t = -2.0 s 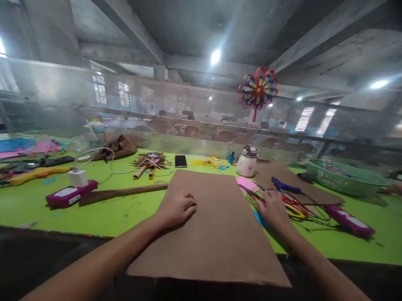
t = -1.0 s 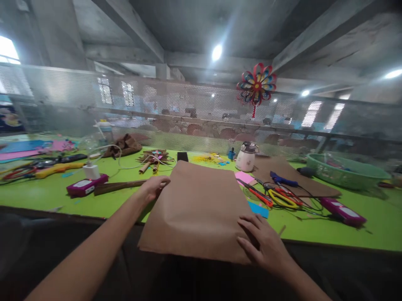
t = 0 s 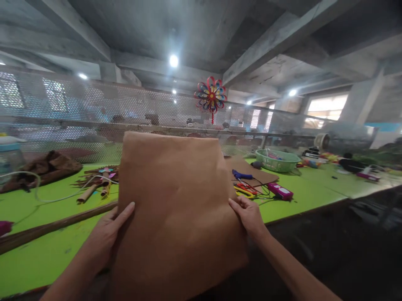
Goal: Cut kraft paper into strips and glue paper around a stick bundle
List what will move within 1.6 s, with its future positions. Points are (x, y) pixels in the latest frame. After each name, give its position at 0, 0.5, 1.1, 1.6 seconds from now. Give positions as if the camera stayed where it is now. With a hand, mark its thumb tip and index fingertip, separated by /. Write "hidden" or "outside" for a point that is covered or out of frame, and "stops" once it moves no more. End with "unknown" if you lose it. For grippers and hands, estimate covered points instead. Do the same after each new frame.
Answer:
kraft paper sheet: (176, 213) (184, 222) (182, 224) (173, 213)
left hand: (139, 205)/(142, 197) (144, 204)/(155, 207) (125, 207)/(149, 206) (138, 217)/(142, 206)
right hand: (228, 200)/(228, 203) (231, 198)/(231, 205) (225, 197)/(224, 203) (218, 205)/(220, 206)

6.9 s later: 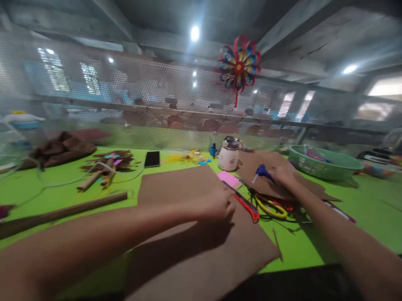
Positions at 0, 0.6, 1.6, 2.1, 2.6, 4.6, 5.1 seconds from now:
kraft paper sheet: (192, 234) (186, 225) (179, 226) (173, 219) (174, 226) hidden hidden
small blue paper piece: hidden hidden outside outside outside (220, 225) (232, 234)
red-handled scissors: (245, 204) (245, 204) (245, 204) (245, 204) (245, 204) (230, 206) (230, 209)
left hand: (237, 205)/(239, 198) outside/(170, 294) outside/(114, 294) outside/(132, 279) outside/(158, 298) unknown
right hand: (267, 171)/(268, 171) (246, 289)/(225, 264) (255, 286)/(236, 273) (244, 300)/(225, 287) outside (222, 223)/(224, 212) (224, 228)/(217, 219)

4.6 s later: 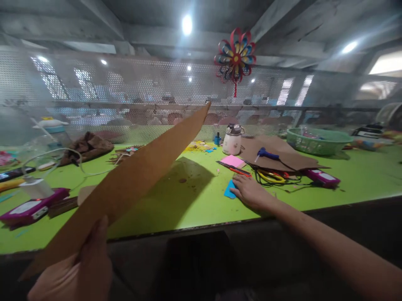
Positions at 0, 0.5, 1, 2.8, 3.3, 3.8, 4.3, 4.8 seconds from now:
kraft paper sheet: hidden hidden (219, 195) (202, 195) (199, 192) (193, 196) (198, 199) (195, 199)
small blue paper piece: (231, 191) (240, 193) hidden (247, 178) stops
right hand: (231, 189)/(232, 184) (234, 192)/(227, 187) (257, 174)/(254, 173) unknown

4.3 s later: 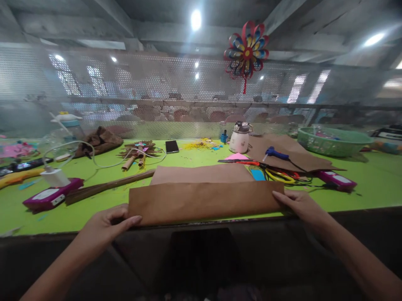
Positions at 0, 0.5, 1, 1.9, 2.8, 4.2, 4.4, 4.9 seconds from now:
kraft paper sheet: (204, 194) (202, 194) (207, 193) (204, 194) (200, 190) (205, 185) stops
left hand: (141, 218)/(137, 224) (143, 211)/(142, 215) unknown
right hand: (273, 194)/(273, 204) (270, 189)/(275, 200) (270, 192)/(271, 199) (271, 193)/(272, 199) (286, 199)/(286, 201) (269, 192)/(275, 202) (269, 194)/(269, 198) (277, 195)/(275, 195)

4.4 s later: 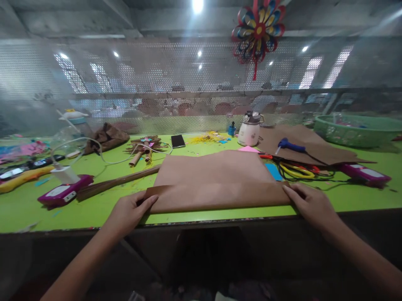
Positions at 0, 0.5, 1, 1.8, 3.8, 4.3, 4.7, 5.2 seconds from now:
kraft paper sheet: (214, 180) (210, 181) (215, 185) (210, 186) (223, 212) (206, 210) (204, 197) (221, 211)
right hand: (285, 189)/(284, 193) (294, 191)/(291, 191) (297, 199)/(295, 198) (283, 190)/(284, 195) unknown

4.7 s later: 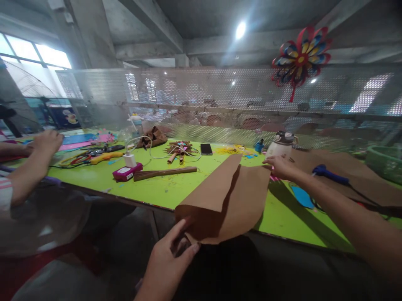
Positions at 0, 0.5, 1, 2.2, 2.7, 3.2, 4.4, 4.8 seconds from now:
kraft paper sheet: (229, 201) (248, 212) (255, 214) (233, 192) (232, 188) (231, 185) (231, 191) (230, 184)
left hand: (197, 243)/(193, 220) (207, 240)/(203, 217) (201, 227)/(210, 208) (183, 211)/(187, 215) (187, 198)/(183, 204) (190, 194)/(185, 200) stops
right hand: (268, 168)/(264, 166) (270, 249)/(242, 234) (288, 266)/(261, 253) (304, 247)/(281, 233) (290, 226)/(306, 246) (282, 220)/(293, 235) (282, 221)/(291, 232) (282, 218)/(291, 230)

